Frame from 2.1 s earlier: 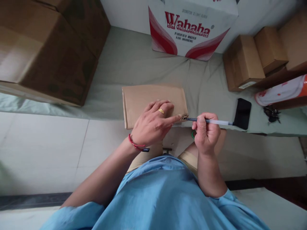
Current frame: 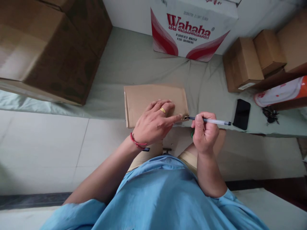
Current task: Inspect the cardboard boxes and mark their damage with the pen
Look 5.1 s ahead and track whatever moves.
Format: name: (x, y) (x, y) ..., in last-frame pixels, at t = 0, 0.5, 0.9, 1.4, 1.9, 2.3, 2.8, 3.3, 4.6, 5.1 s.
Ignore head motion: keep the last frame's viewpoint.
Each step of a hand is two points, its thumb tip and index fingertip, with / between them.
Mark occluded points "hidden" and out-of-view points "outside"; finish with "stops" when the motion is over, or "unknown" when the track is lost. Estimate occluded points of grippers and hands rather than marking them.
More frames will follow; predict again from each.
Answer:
plain brown cardboard box: (155, 105) (155, 105) (155, 105) (155, 105) (155, 105) (160, 106) (157, 107) (166, 108) stops
black and white pen: (208, 121) (205, 121) (218, 118) (208, 109) (203, 105) stops
black smartphone: (241, 114) (241, 114) (241, 114) (241, 114) (241, 114) (241, 114) (241, 114) (243, 114) (202, 135) (196, 136)
left hand: (171, 120)/(181, 117) (171, 121)/(181, 117) (170, 121)/(181, 117) (167, 122)/(178, 116) (148, 121)/(145, 84) (145, 127)/(152, 95) (146, 133)/(144, 102) (154, 130)/(156, 102) (172, 126)/(176, 113) (172, 126)/(176, 113)
right hand: (197, 117)/(195, 118) (195, 118)/(193, 119) (213, 115)/(211, 111) (211, 114)/(213, 103) (211, 114)/(217, 106) (210, 113)/(212, 108) (232, 120)/(249, 119) (232, 116)/(245, 120) (189, 144)/(209, 129) (184, 144)/(204, 130)

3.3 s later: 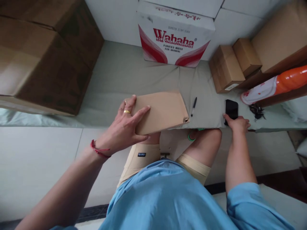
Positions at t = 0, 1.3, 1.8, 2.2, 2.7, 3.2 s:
black smartphone: (232, 112) (191, 133) (186, 135) (208, 123) (230, 116) (229, 113)
left hand: (148, 134)/(148, 107) (165, 129)/(168, 116) (165, 128)/(168, 116) (165, 129)/(168, 115) (163, 129)/(166, 114) (152, 136)/(154, 97)
right hand: (223, 115)/(236, 118) (183, 145)/(200, 129) (178, 145)/(196, 130) (198, 132)/(217, 123) (221, 121)/(235, 119) (222, 117)/(233, 114)

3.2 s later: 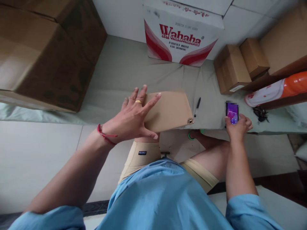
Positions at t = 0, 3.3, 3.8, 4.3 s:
right hand: (225, 119)/(236, 116) (171, 121)/(168, 118) (174, 121)/(171, 119) (188, 131)/(185, 129)

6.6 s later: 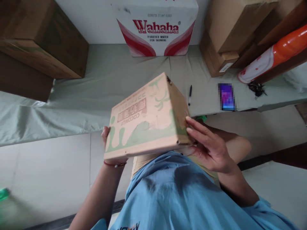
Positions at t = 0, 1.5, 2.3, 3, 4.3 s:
green-printed coconut cardboard box: (148, 120) (178, 116) (161, 119) (161, 110) (154, 113)
left hand: (105, 125)/(123, 119) (100, 141)/(123, 130) (131, 139)/(118, 113) (116, 146)/(113, 116) unknown
right hand: (190, 148)/(189, 130) (209, 125)/(210, 110) unknown

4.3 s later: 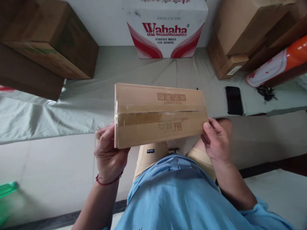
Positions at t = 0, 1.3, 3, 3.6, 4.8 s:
black and white pen: hidden (196, 98) (196, 98) (197, 99) (219, 136)
green-printed coconut cardboard box: (160, 115) (147, 111) (148, 100) (148, 101) (152, 107)
right hand: (208, 122)/(199, 118) (185, 141)/(183, 132) (179, 141)/(174, 140) (200, 98)/(195, 98) (199, 130)/(198, 125)

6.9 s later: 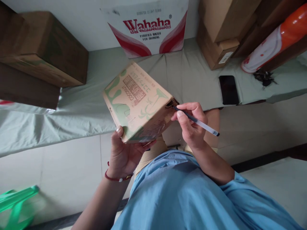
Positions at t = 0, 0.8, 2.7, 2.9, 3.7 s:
black and white pen: (196, 121) (200, 113) (190, 92) (190, 92) hidden
black smartphone: (229, 89) (229, 89) (170, 112) (157, 109) (196, 96)
green-printed coconut cardboard box: (139, 105) (135, 108) hidden (161, 65) (162, 73)
left hand: (121, 126)/(134, 115) (102, 136)/(133, 122) unknown
right hand: (178, 112)/(177, 108) (194, 104)/(192, 102) (164, 129)/(184, 105) (153, 127)/(179, 103) (179, 113)/(209, 96)

